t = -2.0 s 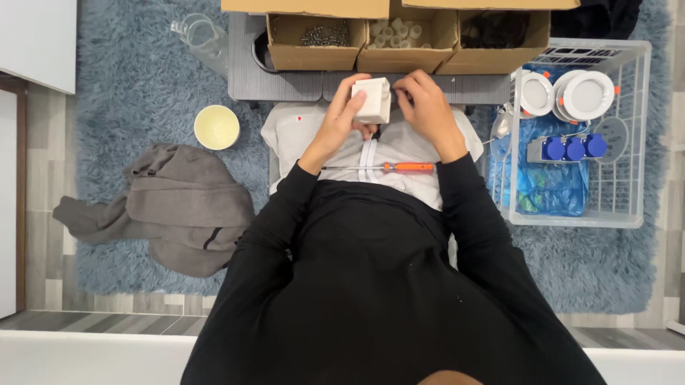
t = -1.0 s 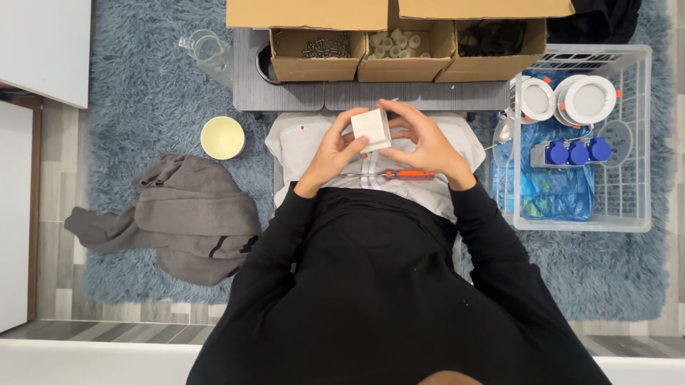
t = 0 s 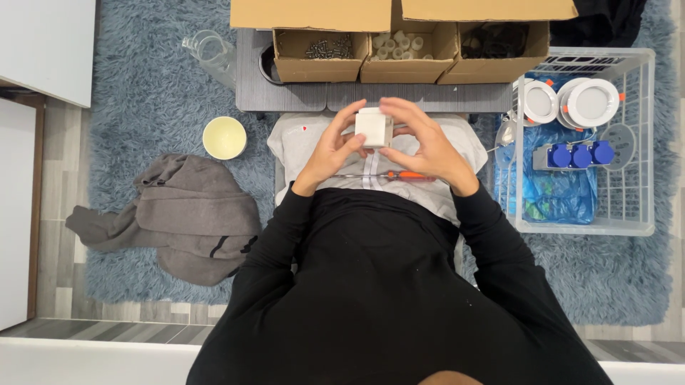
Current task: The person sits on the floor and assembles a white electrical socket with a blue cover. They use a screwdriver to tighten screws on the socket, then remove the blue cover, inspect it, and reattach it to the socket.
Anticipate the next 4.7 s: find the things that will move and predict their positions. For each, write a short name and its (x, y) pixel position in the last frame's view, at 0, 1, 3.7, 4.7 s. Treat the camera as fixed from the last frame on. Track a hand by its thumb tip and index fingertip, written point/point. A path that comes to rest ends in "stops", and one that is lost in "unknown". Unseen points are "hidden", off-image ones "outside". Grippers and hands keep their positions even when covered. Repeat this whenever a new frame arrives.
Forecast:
white socket with blue cover: (554, 157) (554, 157) (554, 157) (392, 125)
left hand: (364, 137)/(363, 100) (368, 145)/(367, 112) (381, 166)/(385, 146) (393, 142)/(391, 102)
right hand: (382, 151)/(381, 105) (377, 158)/(377, 107) (557, 135)/(577, 136) (392, 141)/(398, 105)

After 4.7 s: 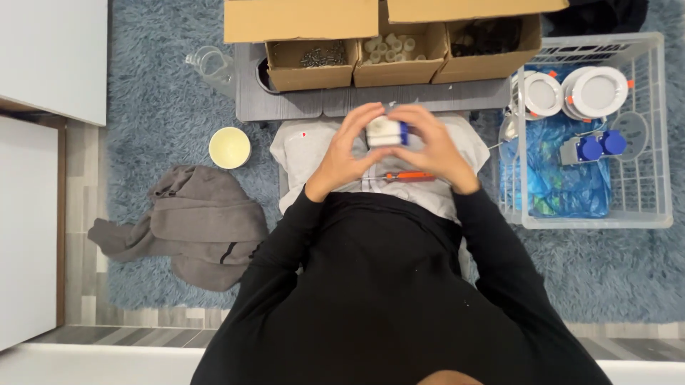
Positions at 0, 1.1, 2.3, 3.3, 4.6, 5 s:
white socket with blue cover: (386, 133) (356, 109) (363, 110) (364, 110) (369, 111) (375, 119)
left hand: (389, 150)/(383, 110) (350, 106)/(356, 93) (371, 102)/(352, 96) (360, 105)/(362, 94) (386, 84)/(378, 79) (409, 66)/(396, 68)
right hand: (388, 148)/(392, 113) (397, 120)/(401, 101) (355, 125)/(365, 86) (353, 126)/(364, 90) (356, 125)/(366, 93) (358, 127)/(364, 96)

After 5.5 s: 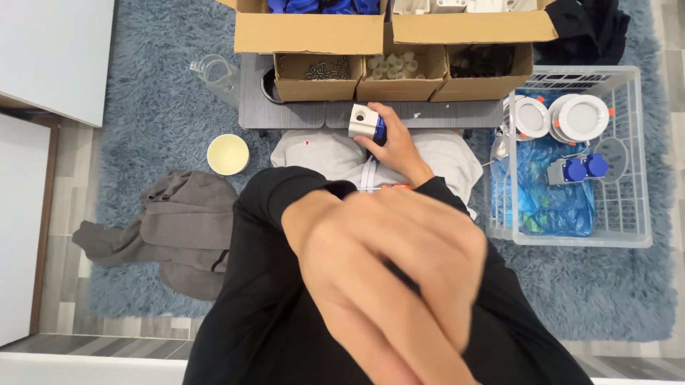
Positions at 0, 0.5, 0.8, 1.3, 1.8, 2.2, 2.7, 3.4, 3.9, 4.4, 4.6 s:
left hand: (449, 330)/(448, 314) (439, 360)/(443, 346) (436, 371)/(438, 355) (422, 371)/(427, 354) (424, 370)/(432, 352) (420, 380)/(431, 361) outside/(431, 370) (416, 375)/(433, 352) outside/(446, 369) (395, 381)/(420, 356) (401, 383)/(428, 357)

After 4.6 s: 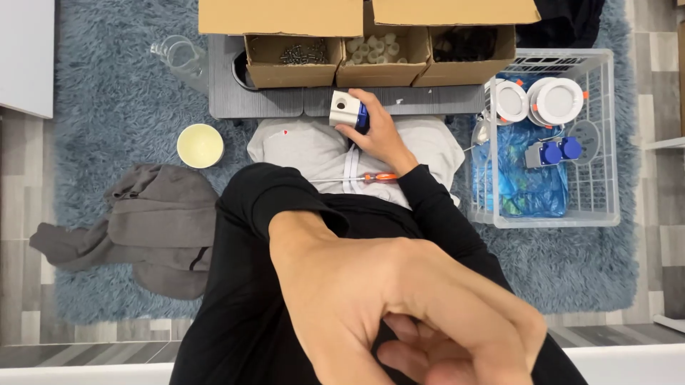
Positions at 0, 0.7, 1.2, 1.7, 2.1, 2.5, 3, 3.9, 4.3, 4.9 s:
white socket with blue cover: (348, 111) (346, 111) (346, 110) (345, 111) (345, 110) (346, 109) (345, 109) (342, 112) (343, 103) (339, 99)
left hand: outside/(425, 376) outside/(440, 371) outside/(433, 363) outside/(444, 375) outside/(454, 361) outside/(460, 352) outside (422, 352)/(467, 308) (362, 113)/(361, 94) (348, 108)/(348, 85)
right hand: (336, 127)/(349, 90) (335, 127)/(348, 90) (335, 126)/(348, 90) (335, 126)/(348, 90) (337, 127)/(349, 91) (337, 127)/(348, 92) (337, 127)/(348, 90) (334, 127)/(345, 91) (342, 122)/(346, 88) (365, 157)/(370, 136)

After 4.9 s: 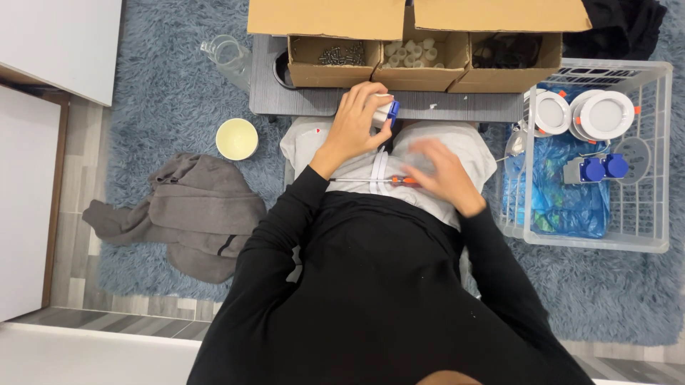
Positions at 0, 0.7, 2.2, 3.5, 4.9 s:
orange-handled screwdriver: (395, 181) (444, 160) (463, 146) (457, 146) (463, 144)
right hand: (404, 169)/(411, 149) (459, 163)/(461, 150) (474, 151)/(479, 142) (486, 138)/(474, 135) (487, 145)/(488, 136)

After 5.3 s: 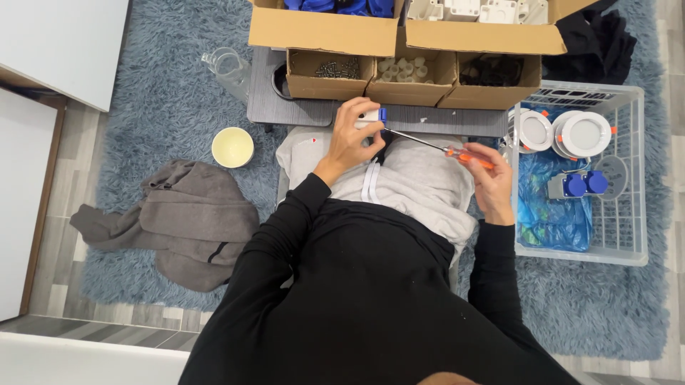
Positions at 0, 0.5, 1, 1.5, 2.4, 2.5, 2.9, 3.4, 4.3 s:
orange-handled screwdriver: (447, 151) (453, 152) (455, 152) (460, 150) (460, 147) (460, 147) (454, 150) (452, 150) (445, 155)
left hand: (378, 129)/(383, 125) (382, 126)/(384, 126) (381, 126)/(387, 124) (342, 84)/(344, 80) (380, 141)/(385, 115) (378, 141)/(384, 117) (382, 141)/(385, 127) (383, 133)/(381, 130) (383, 130)/(382, 128)
right hand: (474, 156)/(471, 147) (477, 156)/(473, 149) (484, 157)/(478, 150) (488, 155)/(483, 146) (493, 151)/(485, 143) (494, 151)/(486, 143) (487, 153)/(479, 145) (483, 153)/(475, 146) (477, 152)/(466, 153)

